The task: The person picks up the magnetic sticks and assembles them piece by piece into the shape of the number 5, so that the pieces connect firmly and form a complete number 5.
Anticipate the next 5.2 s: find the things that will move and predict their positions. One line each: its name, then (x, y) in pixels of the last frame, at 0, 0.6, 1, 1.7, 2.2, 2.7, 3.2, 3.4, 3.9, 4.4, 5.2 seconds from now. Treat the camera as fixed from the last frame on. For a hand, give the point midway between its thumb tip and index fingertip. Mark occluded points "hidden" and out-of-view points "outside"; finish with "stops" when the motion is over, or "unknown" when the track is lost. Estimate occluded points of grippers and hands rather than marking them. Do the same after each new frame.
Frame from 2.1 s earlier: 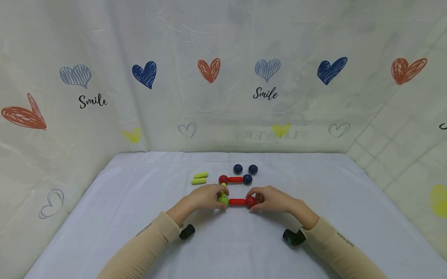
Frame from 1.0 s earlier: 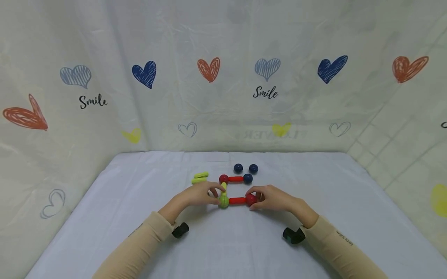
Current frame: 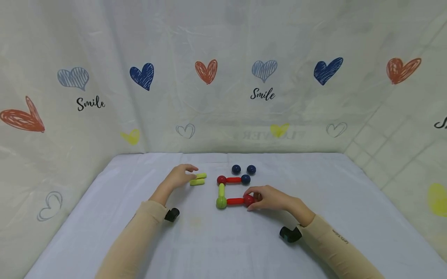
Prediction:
lime green magnetic stick: (200, 176) (201, 176) (201, 173) (210, 183) (225, 206) (242, 217) (249, 215) (250, 215) (252, 213) stops
left hand: (202, 174) (205, 176) (206, 174) (217, 185) (232, 206) (248, 216) (257, 217) (258, 217) (260, 215) (261, 214) (253, 211)

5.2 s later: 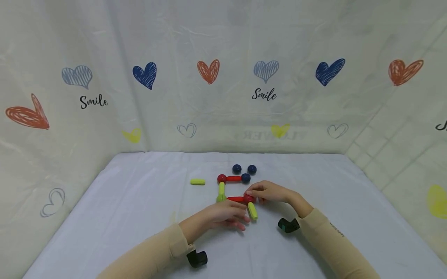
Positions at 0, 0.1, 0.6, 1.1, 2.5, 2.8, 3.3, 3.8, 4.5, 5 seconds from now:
dark blue magnetic ball: (252, 170) (252, 170) (252, 170) (251, 170) (253, 178) (252, 191) (252, 212) (256, 224) (255, 227) (253, 227)
left hand: (254, 211) (250, 208) (228, 193) (227, 198) stops
right hand: (253, 196) (254, 195) (258, 171) (258, 170) (257, 181) (257, 194) (257, 214) (261, 228) stops

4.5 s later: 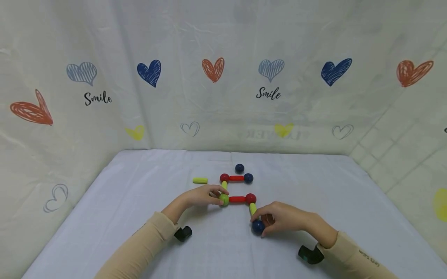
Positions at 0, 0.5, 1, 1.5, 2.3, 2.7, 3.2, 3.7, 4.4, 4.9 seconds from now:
lime green magnetic stick: (200, 181) (200, 181) (200, 181) (200, 181) (205, 183) (222, 201) (231, 214) (240, 225) stops
left hand: (231, 200) (232, 200) (220, 187) (205, 183) (211, 185) (228, 203) (236, 216) (245, 227) stops
right hand: (262, 230) (261, 231) (265, 217) (262, 217) (257, 214) (257, 214) (257, 215) (257, 215) (261, 218) (258, 230)

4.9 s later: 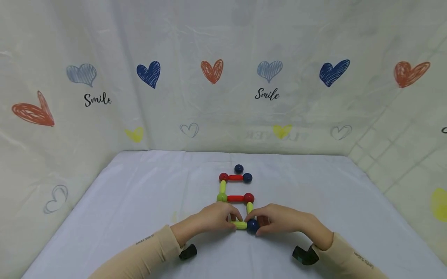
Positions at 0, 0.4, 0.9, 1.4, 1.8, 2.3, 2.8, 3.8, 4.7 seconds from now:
lime green magnetic stick: (250, 209) (250, 209) (250, 209) (250, 209) (250, 209) (250, 209) (250, 209) (246, 198) (244, 198)
lime green magnetic stick: (239, 226) (239, 225) (239, 225) (239, 225) (239, 225) (239, 225) (239, 225) (235, 211) (232, 211)
dark blue magnetic ball: (253, 226) (254, 226) (254, 225) (254, 225) (255, 225) (254, 225) (254, 225) (249, 212) (246, 212)
dark blue magnetic ball: (239, 169) (239, 169) (239, 169) (239, 169) (239, 169) (236, 168) (231, 168) (213, 188) (218, 208)
multicolored magnetic stick and ball assembly: (235, 198) (235, 198) (235, 198) (235, 198) (235, 198) (235, 198) (235, 198) (232, 188) (231, 188)
left hand: (245, 228) (243, 215) (234, 178) (242, 170) (247, 173) (244, 171) (237, 174) (222, 191) (226, 211)
right hand: (257, 230) (258, 229) (258, 229) (258, 229) (258, 229) (258, 229) (258, 229) (254, 215) (251, 215)

